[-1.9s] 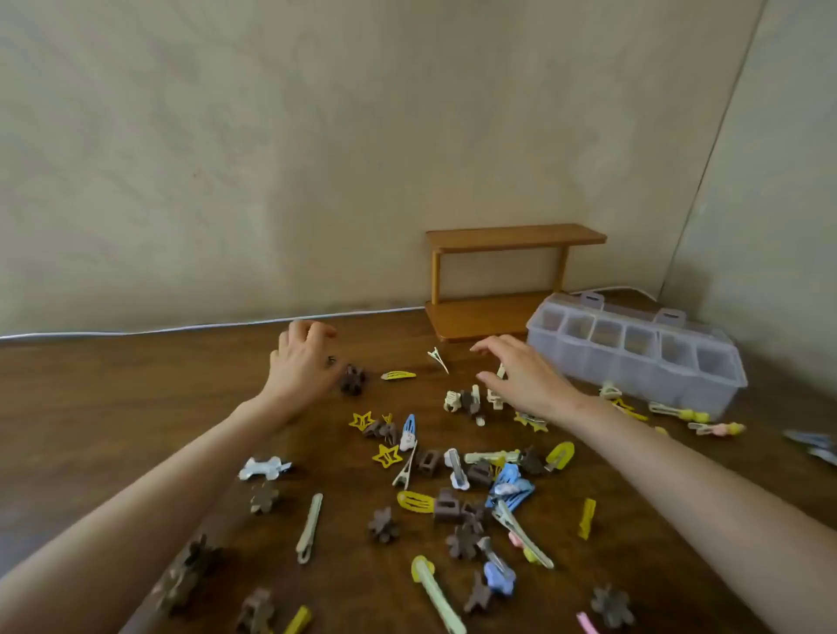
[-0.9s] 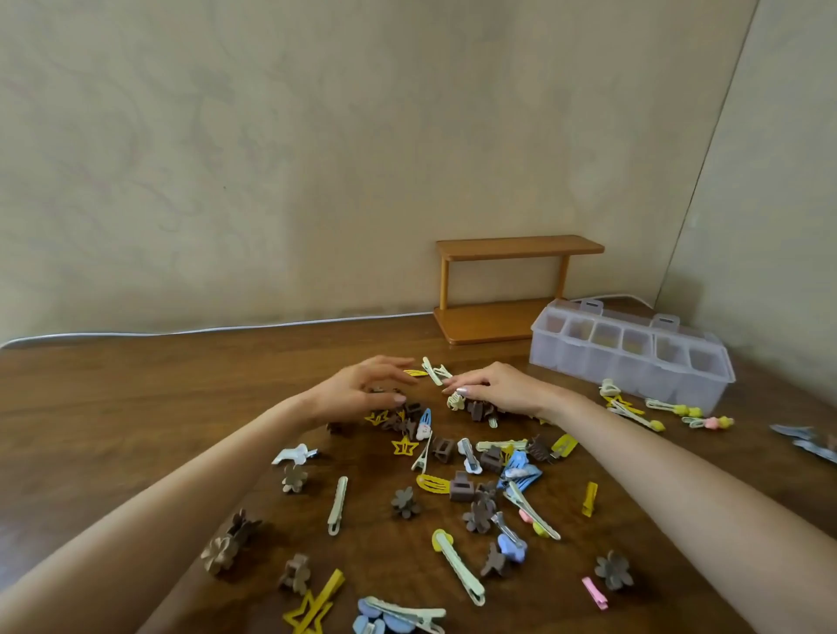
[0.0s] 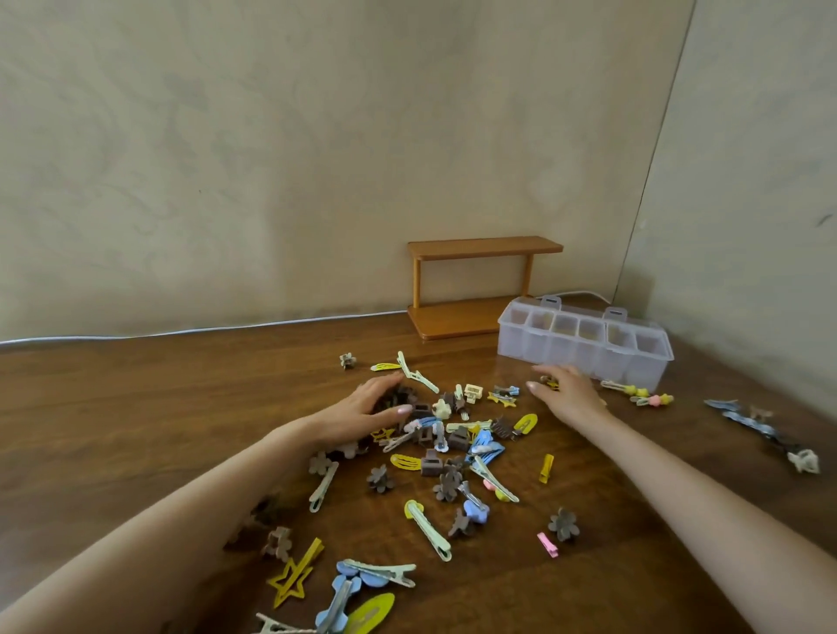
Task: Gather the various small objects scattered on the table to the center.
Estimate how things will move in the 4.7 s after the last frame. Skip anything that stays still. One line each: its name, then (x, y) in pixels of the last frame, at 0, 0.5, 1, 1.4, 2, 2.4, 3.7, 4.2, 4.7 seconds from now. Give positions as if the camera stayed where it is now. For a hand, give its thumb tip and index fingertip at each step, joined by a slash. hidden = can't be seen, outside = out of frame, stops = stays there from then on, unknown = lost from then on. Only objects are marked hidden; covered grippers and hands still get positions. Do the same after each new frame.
pile of assorted hair clips: (429, 451) (429, 442) (435, 441) (440, 445) (445, 441) (453, 439) (439, 461) (456, 432) (447, 430)
left hand: (415, 408)/(408, 379) (386, 357)/(369, 343) (453, 372)/(459, 392) (406, 413)/(408, 367) (402, 458)/(398, 396) (438, 423)/(416, 376) outside/(321, 500) (468, 497)/(414, 404) (420, 368)/(410, 366)
right hand: (529, 382)/(533, 369) (539, 368)/(536, 358) (603, 397)/(594, 381) (617, 388)/(598, 375) (705, 407)/(710, 396) (618, 398)/(607, 399) (533, 583)/(511, 428) (481, 470)/(507, 392) (507, 427)/(520, 379)

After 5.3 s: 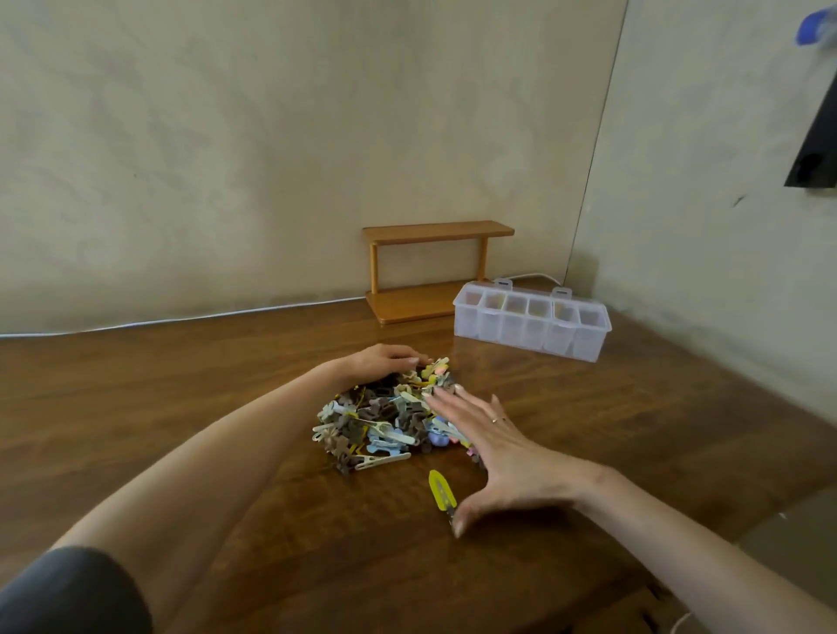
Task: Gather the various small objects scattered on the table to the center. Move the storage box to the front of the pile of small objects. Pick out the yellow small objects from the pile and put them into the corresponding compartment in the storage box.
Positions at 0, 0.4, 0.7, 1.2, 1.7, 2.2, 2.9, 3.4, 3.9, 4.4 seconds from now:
clear plastic compartment box: (531, 323) (531, 323) (531, 323) (499, 320) (403, 336) stops
pile of assorted hair clips: (390, 418) (380, 449) (393, 454) stops
yellow oval snap clip: hidden hidden hidden hidden hidden hidden (422, 371) (462, 334) hidden hidden
left hand: (420, 363)/(429, 365) (412, 400)/(433, 397) (400, 369)/(413, 357) (348, 355)/(362, 348) (324, 340)/(320, 334) (351, 350)/(336, 350) (354, 346)/(332, 356) (344, 338)/(339, 356) (382, 344)/(380, 343) (387, 409)/(401, 402)
right hand: (444, 525)/(426, 393) (444, 455)/(439, 383) (483, 358)/(491, 324) (525, 344)/(508, 315) (440, 341)/(420, 332) (402, 380)/(403, 377) (420, 366)/(427, 367) (481, 318)/(479, 304) (431, 390)/(422, 387) (437, 404)/(434, 394)

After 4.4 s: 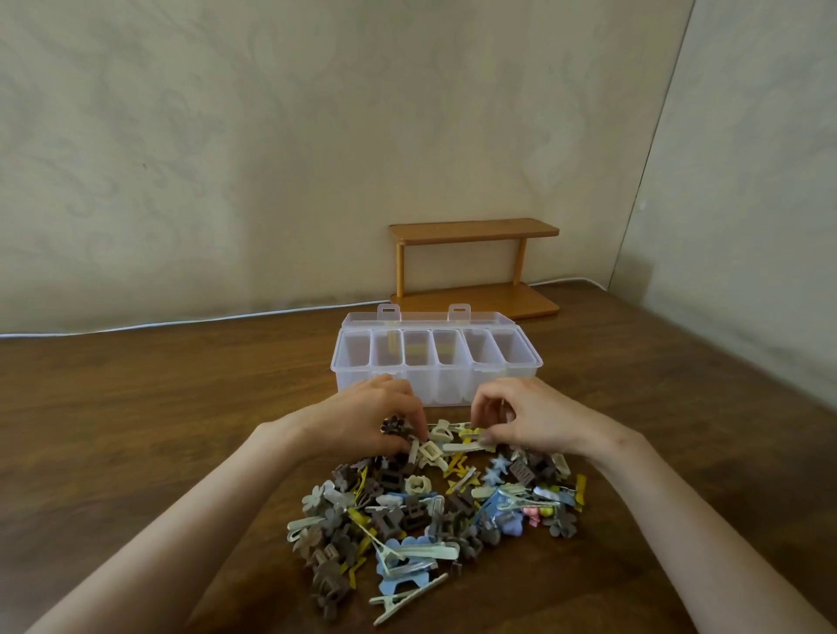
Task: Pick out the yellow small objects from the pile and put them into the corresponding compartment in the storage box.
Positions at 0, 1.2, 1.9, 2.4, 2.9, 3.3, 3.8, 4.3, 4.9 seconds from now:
small yellow star clip: (468, 434) (508, 351) (506, 383) hidden hidden hidden hidden hidden hidden
small yellow star clip: hidden hidden hidden (357, 420) (363, 416) (361, 415) (354, 404) (458, 399) (510, 370)
left hand: (416, 443)/(432, 434) (444, 441)/(448, 433) (429, 421)/(436, 416) (343, 407)/(366, 406) (364, 410)/(379, 398) (365, 413)/(365, 393) (353, 389)/(348, 397) (447, 400)/(448, 404) (442, 408)/(443, 410)
right hand: (474, 439)/(471, 426) (521, 361)/(523, 353) (537, 358)/(523, 347) (484, 416)/(475, 415) (477, 422)/(469, 424) (477, 419)/(468, 420) (480, 411)/(469, 412) (456, 413)/(456, 411) (525, 335)/(524, 336)

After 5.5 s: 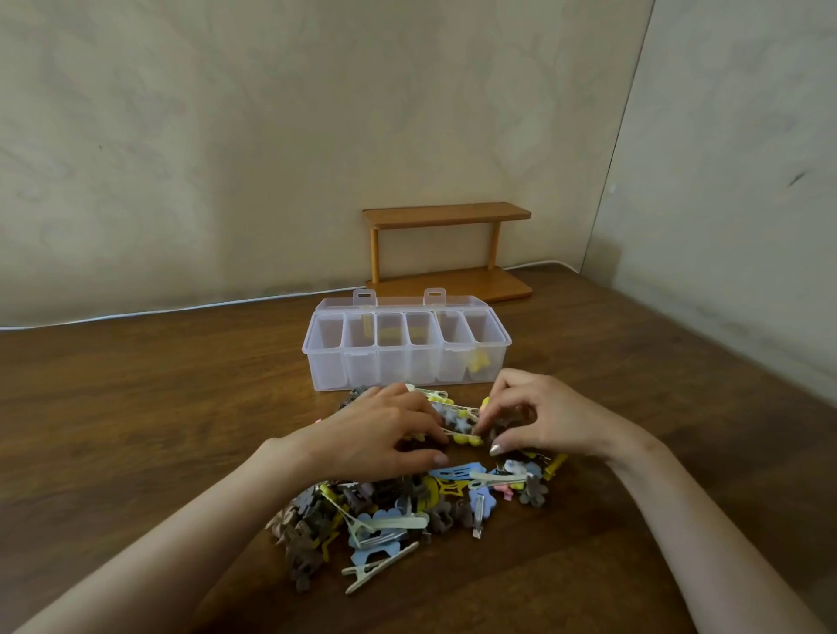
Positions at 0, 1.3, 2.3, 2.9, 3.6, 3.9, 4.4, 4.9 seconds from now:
yellow star clip: (450, 488) (451, 487) (439, 379) (480, 336) hidden hidden hidden hidden
yellow oval hair clip: hidden (435, 494) (435, 494) (435, 494) (435, 494) (444, 484) (424, 458) (446, 441)
left hand: (448, 456)/(457, 435) (443, 486)/(464, 465) (434, 379)/(439, 391) (451, 439)/(452, 435) (451, 460)/(455, 433) (453, 489)/(472, 460) (435, 464)/(455, 443) (451, 440)/(438, 429)
right hand: (484, 445)/(473, 431) (485, 388)/(486, 385) (441, 382)/(443, 383) (493, 300)/(490, 308) (486, 354)/(480, 361) (484, 359)/(476, 365) (481, 364)/(473, 369) (467, 374)/(461, 379)

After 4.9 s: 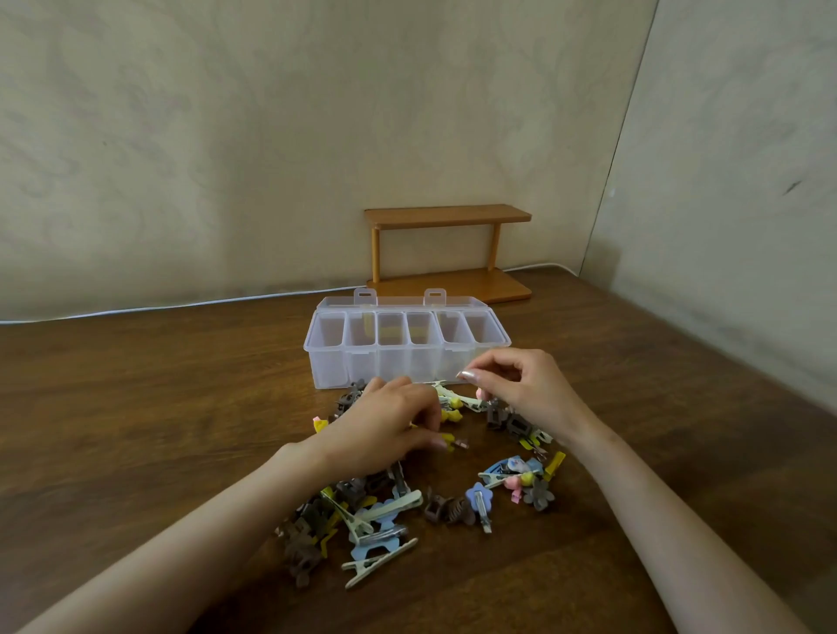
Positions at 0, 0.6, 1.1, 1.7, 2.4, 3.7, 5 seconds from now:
yellow oval hair clip: (446, 439) (437, 393) (480, 367) hidden hidden hidden hidden
blue snap clip: (496, 467) (496, 467) (496, 467) (496, 467) (495, 460) (503, 313) hidden
left hand: (450, 439)/(437, 427) (424, 382)/(438, 382) (419, 377)/(428, 375) (477, 471)/(488, 460) (471, 460)/(469, 451) (497, 501)/(485, 477) (483, 458)/(479, 437)
right hand: (467, 374)/(461, 379) (457, 394)/(453, 388) (491, 307)/(493, 307) (487, 387)/(479, 383) (493, 441)/(488, 442) (517, 312)/(517, 317) (520, 414)/(518, 398)

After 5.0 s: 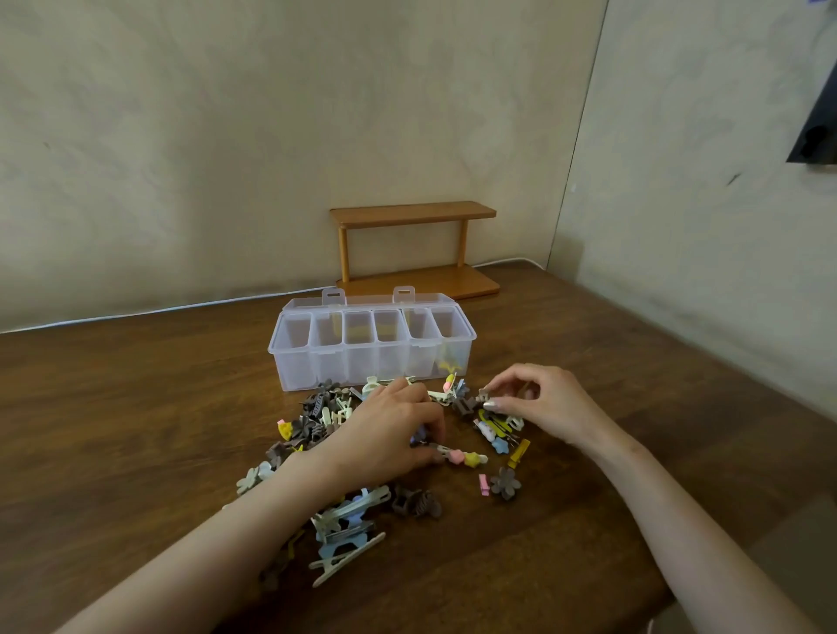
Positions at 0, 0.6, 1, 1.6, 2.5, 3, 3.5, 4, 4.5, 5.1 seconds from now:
yellow oval hair clip: (493, 424) (491, 420) (494, 371) (446, 362) hidden hidden hidden hidden hidden hidden
blue clip with white ornament: hidden hidden hidden hidden hidden (329, 459) (337, 461) (383, 385) (457, 310) hidden
yellow star hair clip: hidden hidden hidden hidden hidden hidden hidden (291, 461) (291, 461) (343, 390)
left hand: (451, 449)/(447, 429) (459, 450)/(447, 430) (432, 404)/(431, 393) (419, 389)/(419, 385) (347, 479)/(367, 431) (318, 445)/(337, 405) (332, 454)/(338, 424) (306, 438)/(316, 421) (342, 439)/(333, 427) (345, 378)/(344, 377)
right hand: (486, 405)/(484, 390) (484, 422)/(501, 414) (492, 374)/(503, 375) (455, 296)/(462, 290) (354, 472)/(345, 445) (338, 468)/(331, 448) (352, 442)/(345, 430) (398, 389)/(405, 388) (469, 311)/(474, 315) (389, 366)/(383, 364)

